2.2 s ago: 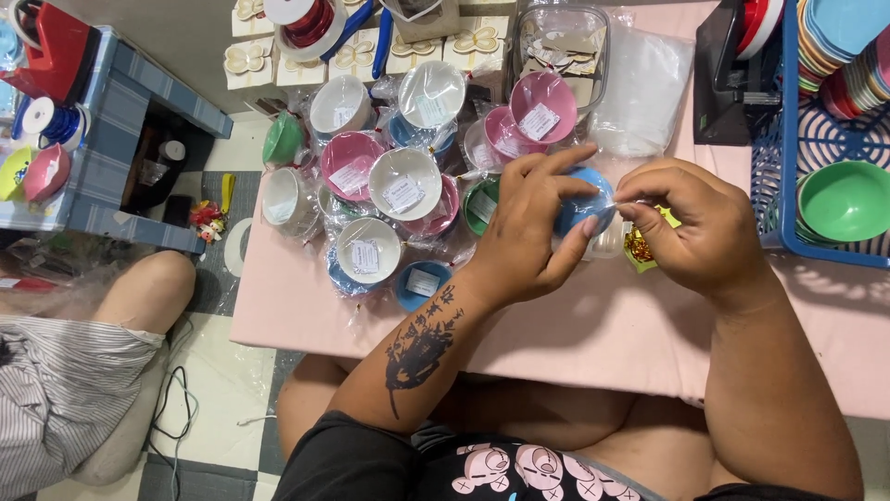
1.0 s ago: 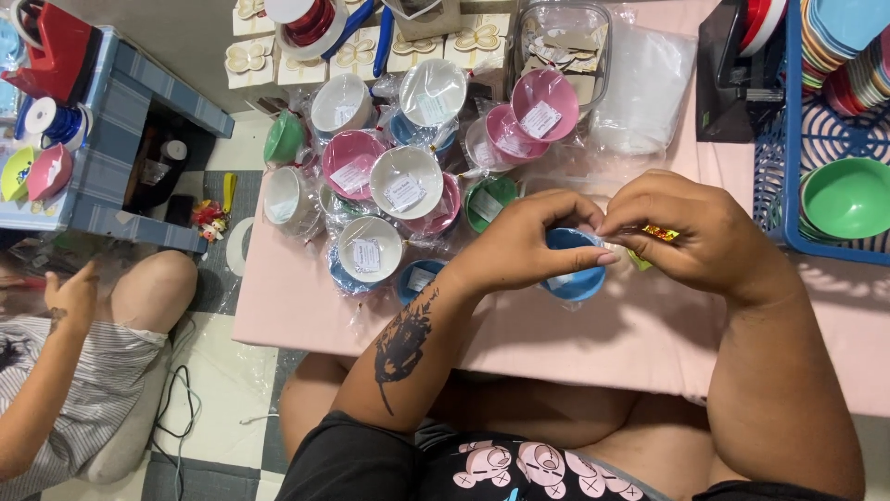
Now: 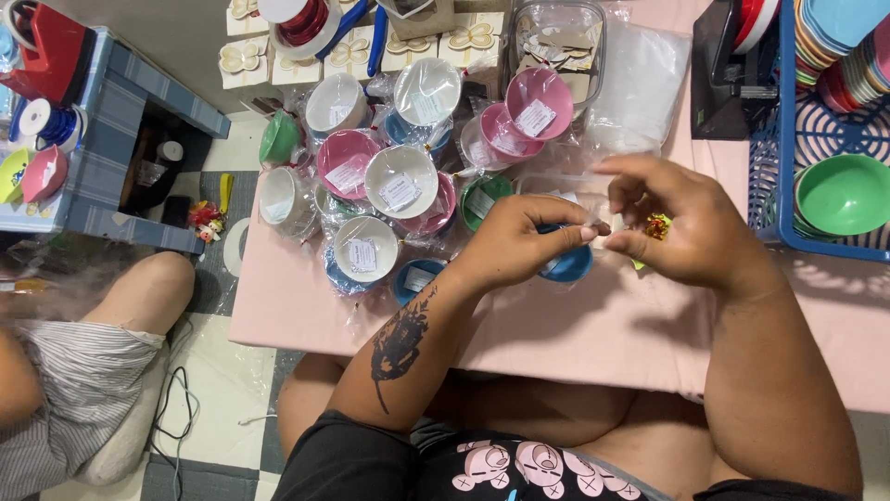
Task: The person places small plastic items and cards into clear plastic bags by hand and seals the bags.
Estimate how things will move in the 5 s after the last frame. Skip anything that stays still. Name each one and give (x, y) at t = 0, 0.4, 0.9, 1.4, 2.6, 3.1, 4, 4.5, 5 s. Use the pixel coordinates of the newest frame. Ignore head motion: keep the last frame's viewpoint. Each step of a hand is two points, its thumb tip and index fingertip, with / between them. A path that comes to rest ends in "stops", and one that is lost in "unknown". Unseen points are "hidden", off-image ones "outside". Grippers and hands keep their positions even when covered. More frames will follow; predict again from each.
left hand: (591, 234)/(596, 231) (595, 228)/(602, 225) (594, 237)/(592, 242) (604, 233)/(608, 221) (592, 214)/(598, 218) stops
right hand: (605, 244)/(597, 171) (601, 220)/(601, 212) (608, 239)/(593, 220) (612, 215)/(603, 212) (652, 232)/(633, 222) (654, 220)/(654, 225) (655, 220)/(646, 216) (651, 232)/(637, 229) (641, 226)/(645, 224)

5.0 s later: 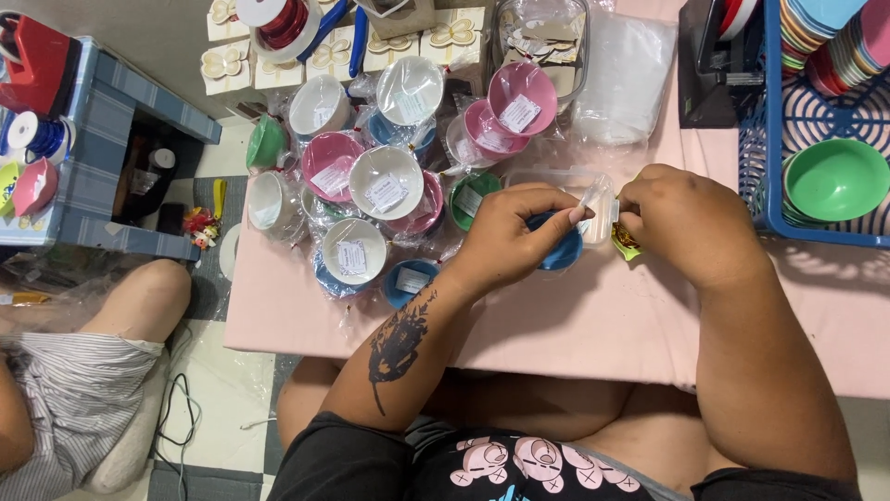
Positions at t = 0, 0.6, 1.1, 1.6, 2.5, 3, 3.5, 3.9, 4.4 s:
gold twist tie: hidden hidden (621, 197) (596, 202) (598, 217) (594, 210) (587, 198) (577, 190) (574, 191)
left hand: (581, 213)/(586, 215) (579, 214)/(584, 213) (578, 210)/(582, 212) (569, 203)/(587, 209) (573, 211)/(589, 220) (574, 209)/(588, 215) (567, 193)/(585, 194) stops
right hand: (632, 218)/(636, 216) (637, 208)/(639, 211) (636, 198)/(631, 188) (607, 210)/(602, 198) (604, 223)/(604, 219) (603, 214)/(614, 219) (597, 205)/(599, 205) (588, 196)/(599, 174) (590, 194)/(590, 179)

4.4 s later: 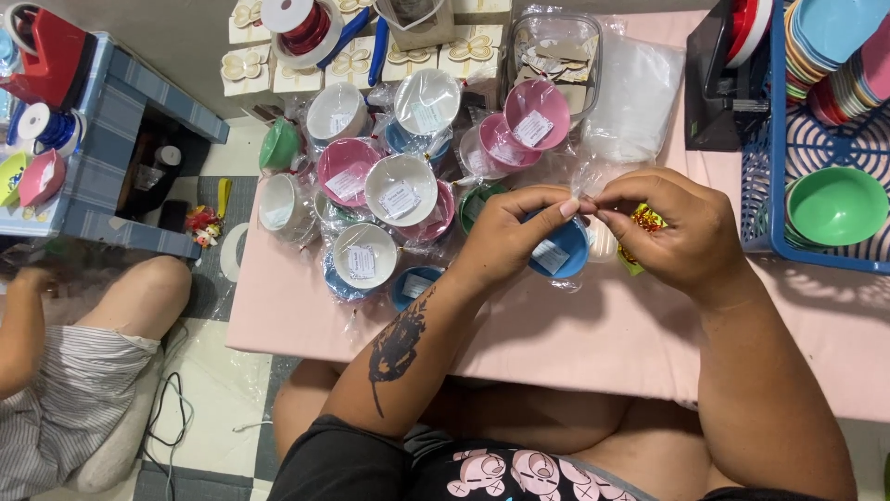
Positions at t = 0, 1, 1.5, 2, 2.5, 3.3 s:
gold twist tie: (584, 206) (596, 250) (596, 226) (597, 216) (591, 218) (590, 207)
left hand: (574, 205)/(588, 207) (591, 245)/(594, 249) (594, 232)/(604, 226) (588, 223)/(591, 220) (587, 223)/(588, 219) (584, 215)/(588, 209)
right hand: (599, 210)/(600, 196) (612, 257)/(594, 218) (604, 233)/(611, 220) (605, 227)/(614, 211) (602, 223)/(602, 186) (601, 203)/(606, 199)

